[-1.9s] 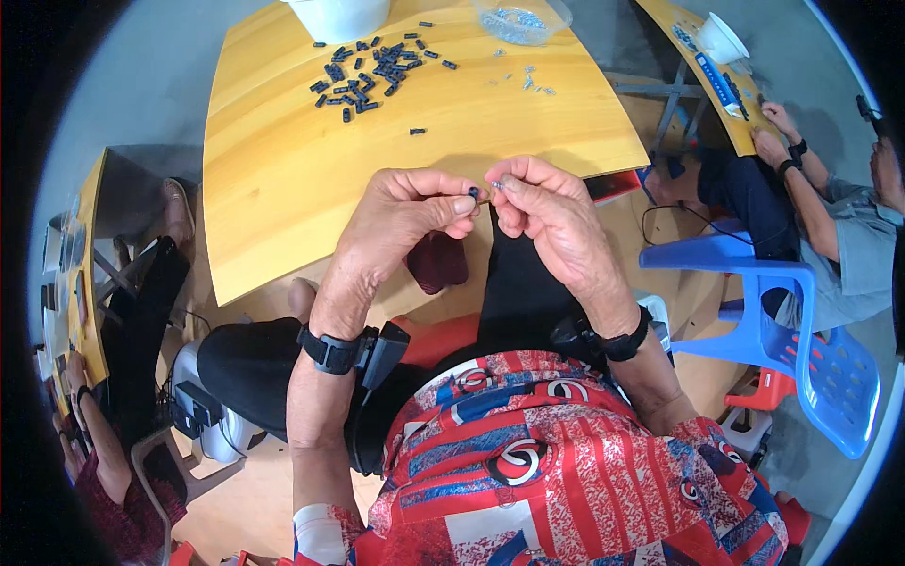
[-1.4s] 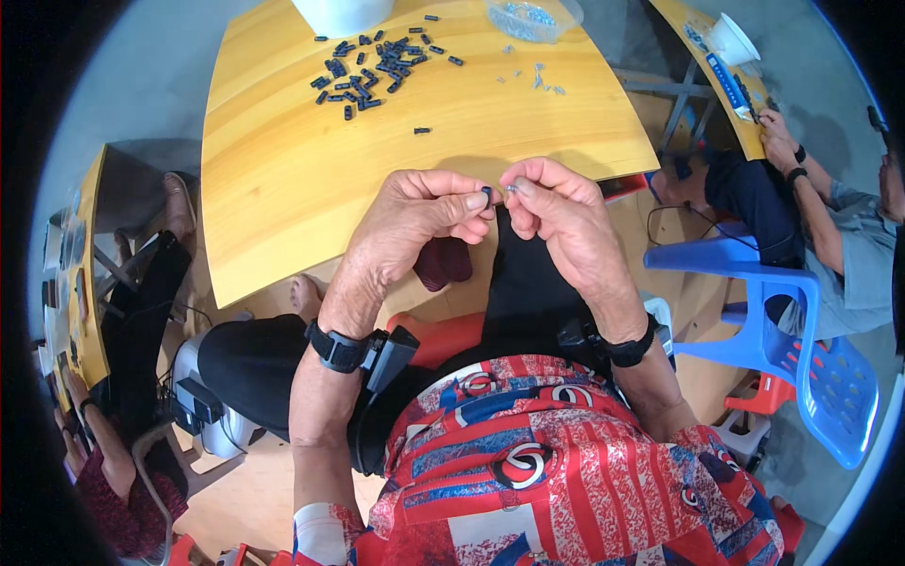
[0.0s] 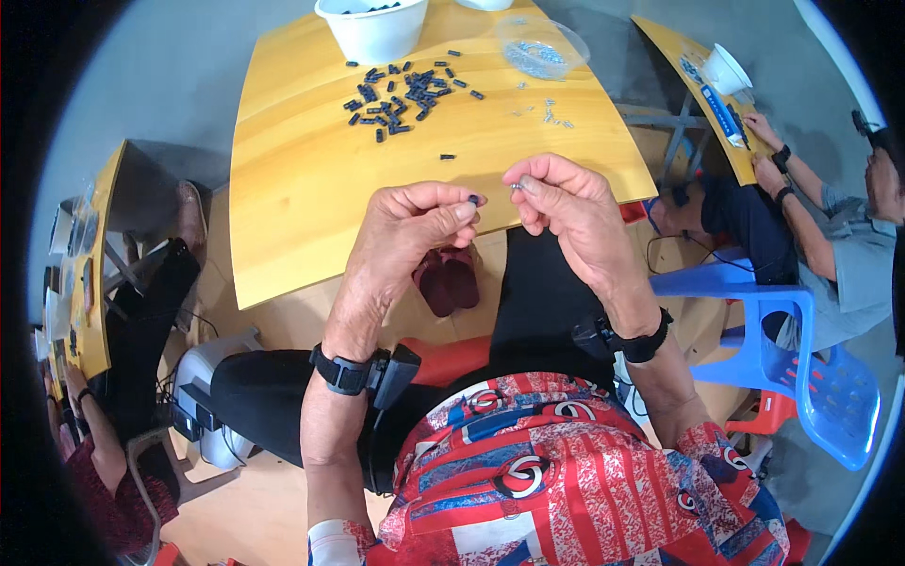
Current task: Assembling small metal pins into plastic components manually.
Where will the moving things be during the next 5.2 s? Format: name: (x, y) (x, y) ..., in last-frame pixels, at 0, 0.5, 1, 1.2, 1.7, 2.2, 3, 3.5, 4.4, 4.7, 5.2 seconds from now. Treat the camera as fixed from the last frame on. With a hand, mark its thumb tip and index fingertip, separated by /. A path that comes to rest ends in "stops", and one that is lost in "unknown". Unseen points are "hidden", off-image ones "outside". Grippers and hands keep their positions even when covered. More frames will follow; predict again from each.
small black plastic component: (474, 201) (461, 209) (454, 225) (447, 229) (450, 224) (451, 224) (450, 229) (436, 224) (436, 231) (436, 231) (433, 218)
small metal pin: (516, 185) (490, 198) (473, 209) (457, 215) (452, 217) (453, 216) (451, 223) (443, 219) hidden hidden hidden
left hand: (466, 213)/(475, 205) (455, 220)/(464, 213) (449, 235)/(455, 229) (440, 241)/(448, 234) (446, 236)/(455, 226) (442, 234)/(454, 228) (449, 240)/(455, 237) (430, 234)/(439, 227) (430, 243)/(436, 238) (432, 244)/(438, 237) (428, 233)/(435, 233)
right hand: (523, 187)/(505, 186) (499, 196)/(478, 193) (484, 210)/(473, 202) (466, 217)/(457, 208) (456, 216)/(447, 211) (460, 216)/(450, 211) (456, 220)/(449, 216) (450, 219)/(442, 213) (443, 226)/(438, 221) (447, 226)/(441, 221) (444, 215)/(439, 214)

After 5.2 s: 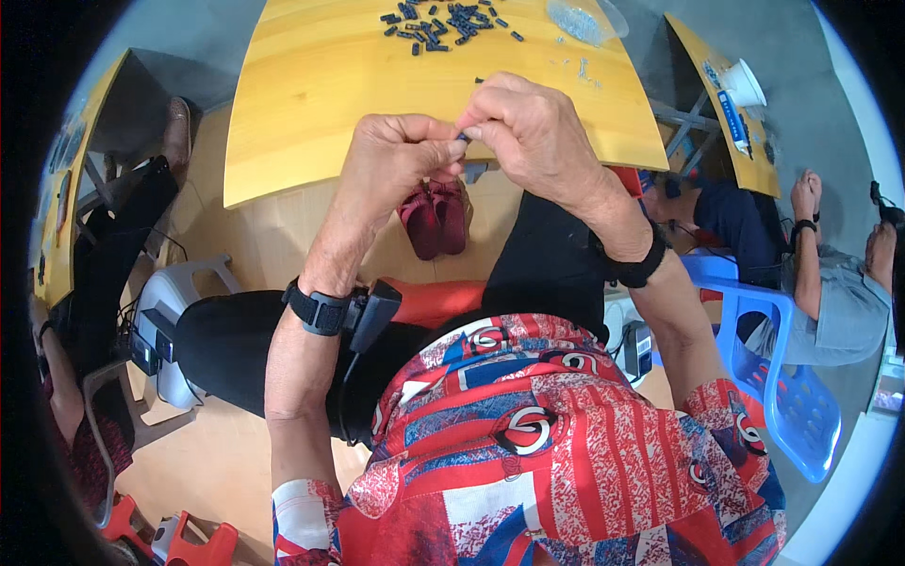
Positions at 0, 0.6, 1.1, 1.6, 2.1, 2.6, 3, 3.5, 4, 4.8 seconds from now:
small black plastic component: (464, 137) (453, 137) (453, 138) (455, 143) (447, 133) (446, 127) (447, 118) (451, 121) (449, 124) (447, 132)
left hand: (456, 151)/(462, 153) (445, 149)/(452, 143) (444, 152)/(451, 138) (449, 156)/(454, 148) (440, 140)/(447, 141) (439, 139)/(445, 133) (440, 130)/(448, 125) (445, 133)/(453, 126) (443, 132)/(450, 133) (440, 143)/(445, 137)
right hand: (482, 132)/(476, 131) (478, 130)/(472, 126) (467, 131)/(461, 125) (469, 140)/(467, 136) (462, 129)/(455, 127) (456, 125)/(451, 121) (459, 115)/(445, 108) (459, 113)/(462, 110) (466, 127)/(463, 117) (489, 87)/(492, 78)

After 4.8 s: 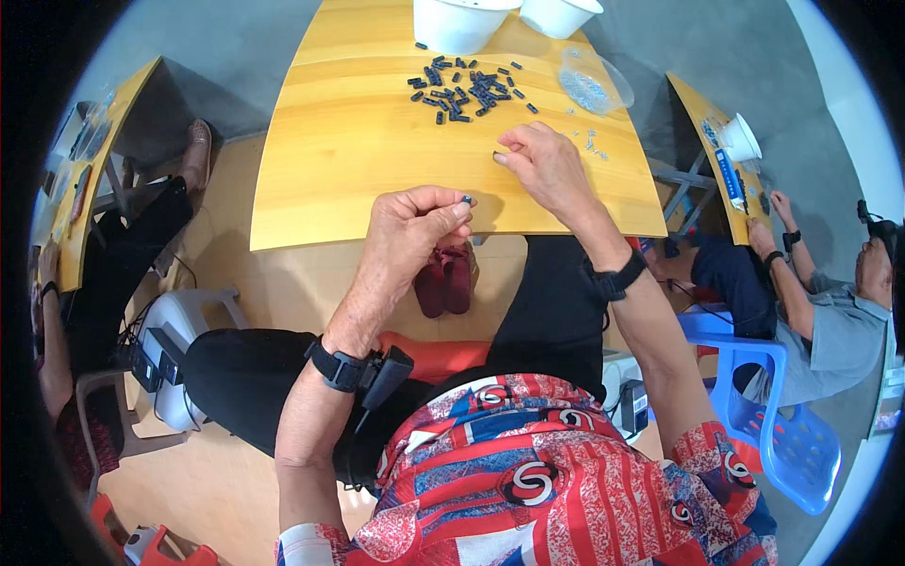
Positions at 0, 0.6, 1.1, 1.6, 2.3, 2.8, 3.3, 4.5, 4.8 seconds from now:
small black plastic component: (467, 200) (465, 178) (464, 181) (486, 168) (496, 173) (497, 170) (499, 172) (500, 185) (513, 182)
left hand: (460, 210)/(465, 204) (457, 190)/(463, 184) (458, 190)/(467, 187) (479, 180)/(486, 176) (489, 185)/(495, 181) (490, 183)/(496, 177) (493, 184)/(499, 176) (493, 196)/(503, 192) (506, 192)/(511, 189)
right hand: (505, 154)/(508, 146) (504, 170)/(497, 163) (491, 193)/(482, 178) (517, 157)/(508, 150) (507, 155)/(499, 153) (505, 150)/(501, 151) (502, 154)/(503, 154) (509, 183)/(505, 180) (521, 197)/(518, 171)

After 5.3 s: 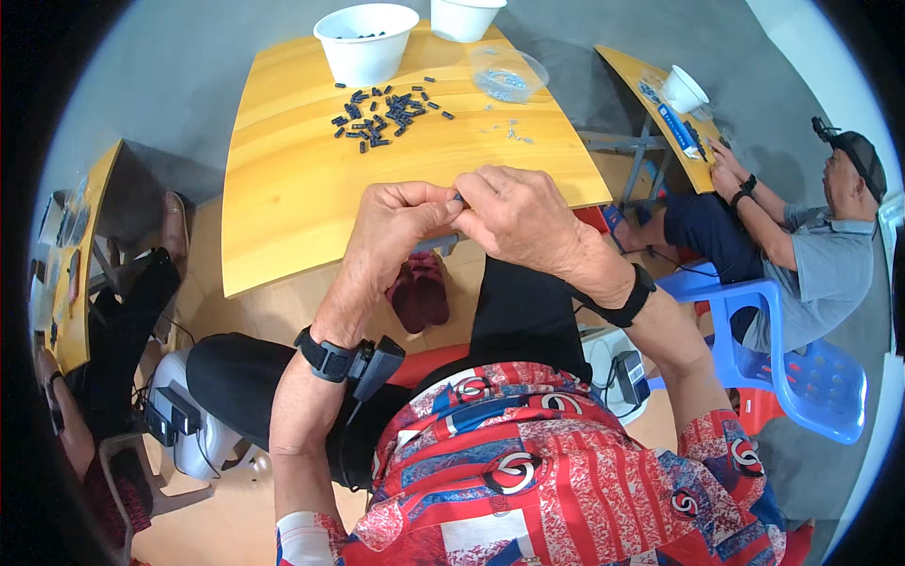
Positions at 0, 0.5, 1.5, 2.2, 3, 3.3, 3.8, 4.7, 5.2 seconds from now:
small black plastic component: (460, 200) (484, 203) (438, 219) (441, 209) (438, 212) (437, 214) (425, 174) (433, 167) (456, 195)
left hand: (449, 208)/(457, 206) (478, 209)/(490, 219) (431, 219)/(445, 233) (436, 213)/(452, 221) (430, 215)/(444, 228) (426, 220)/(441, 228) (413, 182)/(434, 192) (422, 175)/(439, 186) (444, 203)/(460, 215)
right hand: (459, 219)/(476, 202) (490, 217)/(503, 209) (448, 229)/(458, 218) (445, 222)/(460, 212) (447, 223)/(459, 209) (447, 224)/(457, 214) (440, 195)/(458, 186) (435, 188)/(459, 175) (462, 221)/(484, 213)

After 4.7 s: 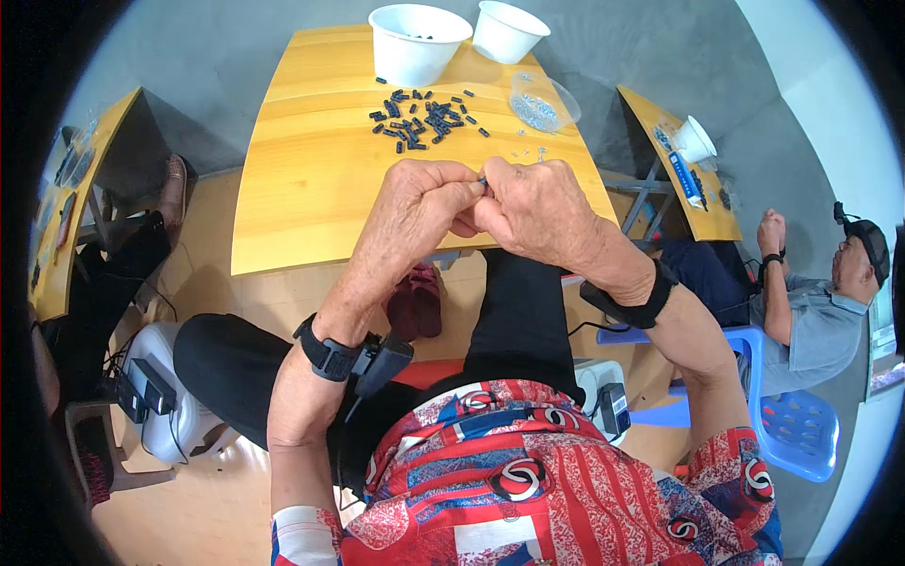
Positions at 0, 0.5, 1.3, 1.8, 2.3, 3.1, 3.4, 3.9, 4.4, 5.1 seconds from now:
small black plastic component: (482, 183) (495, 214) (490, 203) (487, 238) (540, 258) (578, 274) hidden hidden hidden hidden
small black plastic component: (399, 147) (399, 147) (399, 147) (399, 147) (399, 147) (399, 147) (399, 147) (401, 151) (395, 167) (387, 191)
left hand: (473, 189)/(485, 203) (486, 220)/(497, 234) (481, 208)/(492, 222) (482, 237)/(490, 253) (500, 272)/(508, 284) (484, 281)/(487, 283) (418, 194)/(423, 194) (395, 158)/(398, 144) (387, 175)/(390, 169) (374, 200)/(380, 189)
right hand: (480, 204)/(504, 196) (495, 240)/(517, 236) (488, 219)/(509, 214) (487, 261)/(506, 256) (493, 305)/(519, 291) (581, 280)/(574, 273) (588, 245)/(586, 244) (631, 203)/(629, 189) (522, 139)/(520, 136) (458, 141)/(465, 138)

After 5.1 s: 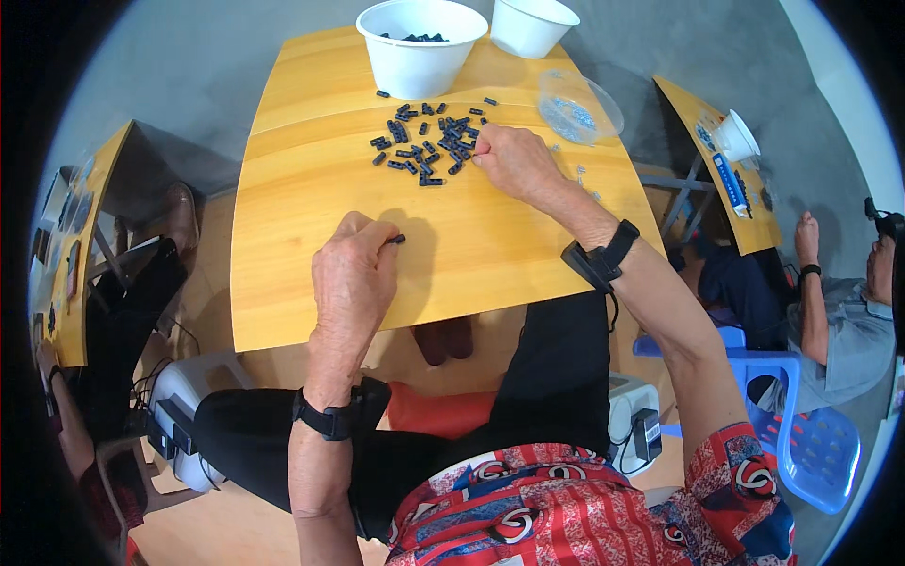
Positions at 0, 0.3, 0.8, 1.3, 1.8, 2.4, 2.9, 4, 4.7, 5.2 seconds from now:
small black plastic component: (396, 239) (397, 242) (404, 242) (406, 247) (408, 248) (414, 248) (414, 245) (414, 245) (451, 261) (480, 220)
small black plastic component: (506, 154) (506, 154) (482, 161) hidden hidden hidden hidden hidden hidden hidden
small black plastic component: (491, 100) (491, 100) (491, 100) (491, 100) (434, 110) hidden hidden hidden hidden hidden
small black plastic component: (383, 93) (383, 93) (383, 93) (383, 93) (383, 93) (378, 90) (409, 115) hidden hidden hidden
left hand: (382, 249)/(387, 236) (390, 248)/(391, 240) (393, 249)/(394, 241) (395, 254)/(396, 244) (398, 257)/(398, 247) (405, 259)/(403, 248) (404, 255)/(405, 245) (406, 255)/(412, 242) (445, 268)/(448, 255) (467, 228)/(481, 217)
right hand: (478, 159)/(487, 155) (499, 163)/(497, 150) (496, 162)/(505, 132) (499, 108)/(498, 100) (459, 115)/(453, 112) (402, 100)/(389, 94) (429, 108)/(407, 111) (516, 233)/(507, 215) (546, 179)/(551, 176) (507, 221)/(507, 211)

